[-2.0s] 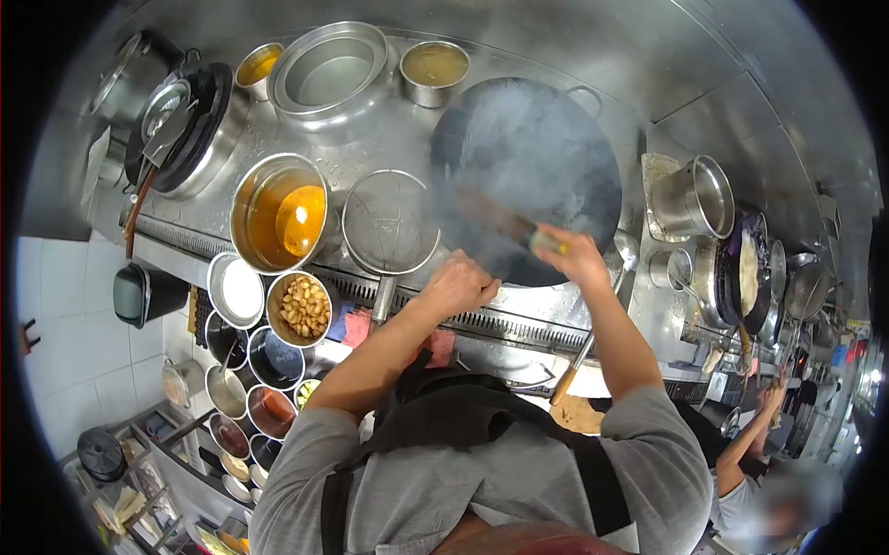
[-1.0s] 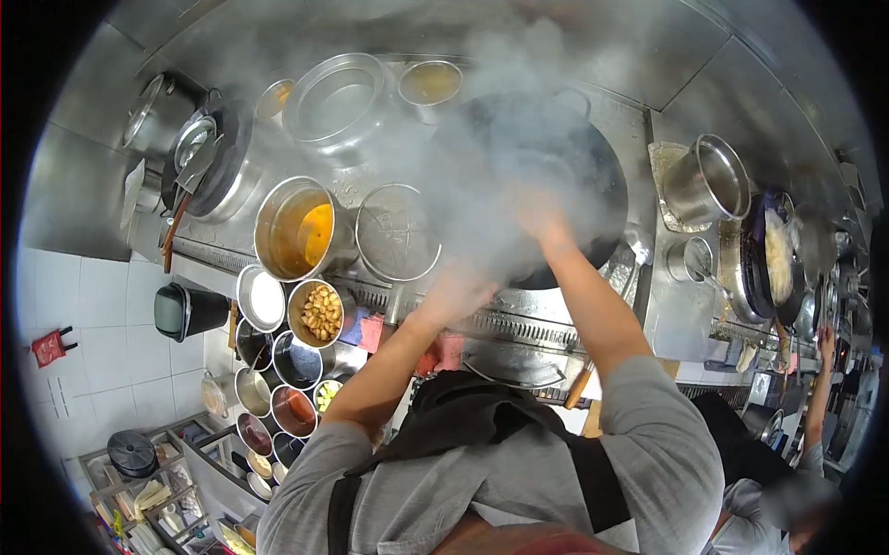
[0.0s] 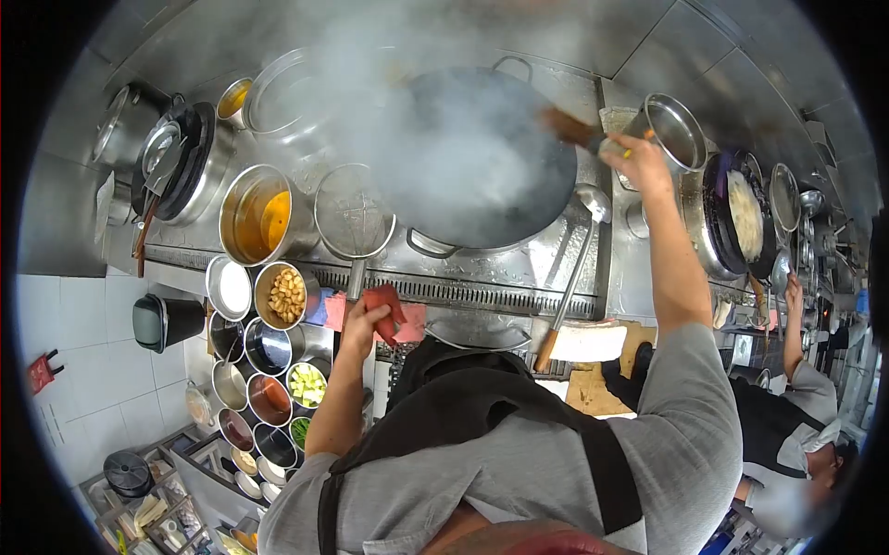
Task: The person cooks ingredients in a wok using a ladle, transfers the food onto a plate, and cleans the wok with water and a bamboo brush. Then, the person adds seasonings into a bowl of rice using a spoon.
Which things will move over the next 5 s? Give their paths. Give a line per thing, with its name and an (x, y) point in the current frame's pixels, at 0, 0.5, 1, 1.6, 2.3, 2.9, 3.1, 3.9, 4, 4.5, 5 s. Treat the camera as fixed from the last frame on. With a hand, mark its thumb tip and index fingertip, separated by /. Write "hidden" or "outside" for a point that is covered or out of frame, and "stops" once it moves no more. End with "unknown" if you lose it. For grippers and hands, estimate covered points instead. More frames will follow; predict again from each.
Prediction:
black wok: (476, 158) (476, 158) (474, 169) (476, 180) (479, 175) (476, 165) (474, 153) stops
bamboo wok brush: (583, 135) (559, 153) (546, 237) (486, 291) (561, 222) (675, 128) (582, 93) (446, 155) (433, 189) (511, 137) (641, 132)
small dark red cloth: (385, 311) (403, 262) (423, 262) (387, 278) (396, 260) (428, 260) (456, 253) (453, 257) (444, 263) (390, 304) hidden
left hand: (386, 309)/(382, 293) (396, 230)/(407, 242) (428, 254)/(424, 241) (383, 282)/(335, 228) (386, 268)/(334, 221) (433, 255)/(408, 238) (461, 248)/(452, 237) (447, 244)/(444, 240) (437, 251)/(433, 245) (401, 315)/(376, 288) (423, 286)/(396, 257)
right hand: (606, 162)/(609, 141) (589, 181)/(592, 160) (578, 284)/(585, 258) (524, 331)/(518, 293) (579, 276)/(583, 247) (672, 170)/(683, 155) (578, 117)/(583, 118) (459, 172)/(468, 149) (462, 211)/(459, 180) (507, 154)/(519, 134) (647, 173)/(663, 153)

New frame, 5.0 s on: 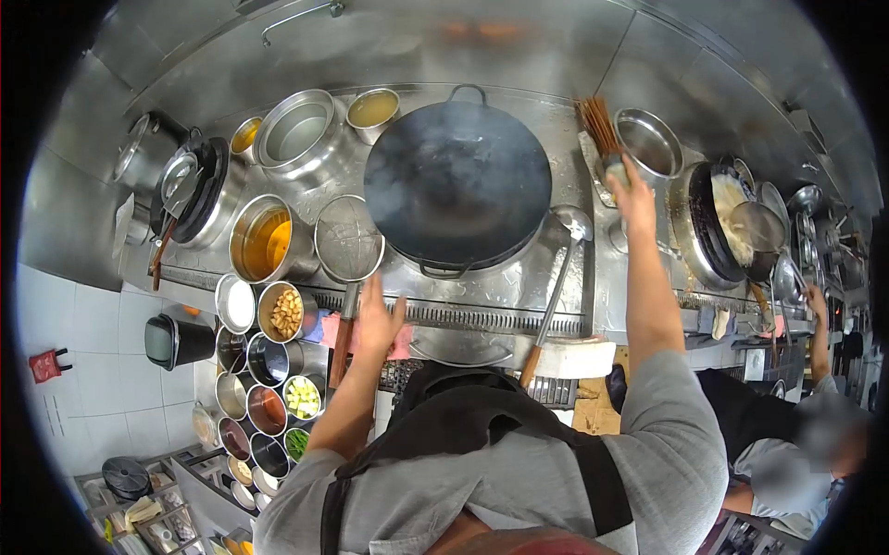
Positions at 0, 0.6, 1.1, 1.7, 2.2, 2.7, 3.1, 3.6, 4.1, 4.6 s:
black wok: (457, 183) (459, 198) (460, 201) (460, 182) stops
bamboo wok brush: (607, 146) (575, 331) stops
long steel ladle with wooden handle: (557, 291) (557, 291) (556, 296) (555, 273) (311, 185) (292, 145) (298, 119) (335, 42) (293, 144) (353, 262)
left hand: (403, 300)/(378, 274) (471, 298)/(458, 294) (477, 312)/(468, 311) (471, 306)/(471, 285) (320, 217)/(314, 216) (285, 147)/(285, 147) (289, 109)/(284, 111) (347, 53)/(343, 54) (295, 168)/(298, 169) (389, 338)/(386, 311)
right hand: (609, 181)/(624, 160) (585, 357)/(596, 342) (526, 363)/(545, 343) (513, 363)/(520, 350) (454, 356)/(460, 340) (566, 457)/(569, 461) (537, 473)/(541, 474) (561, 455)/(557, 458) (566, 432)/(566, 437) (393, 369)/(398, 345)

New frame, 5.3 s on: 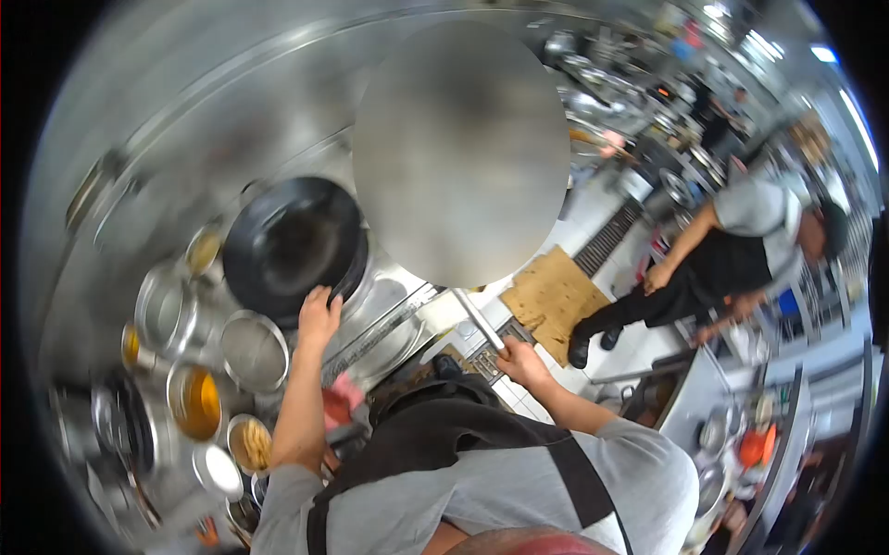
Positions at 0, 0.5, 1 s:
black wok: (292, 248) (289, 248) (320, 263)
long steel ladle with wooden handle: (472, 312) (478, 279) (471, 254)
left hand: (339, 302)/(330, 292) (338, 296)/(327, 306) (359, 290)/(348, 303)
right hand: (498, 358)/(509, 356) (515, 338)/(521, 338) (515, 288)/(514, 284)

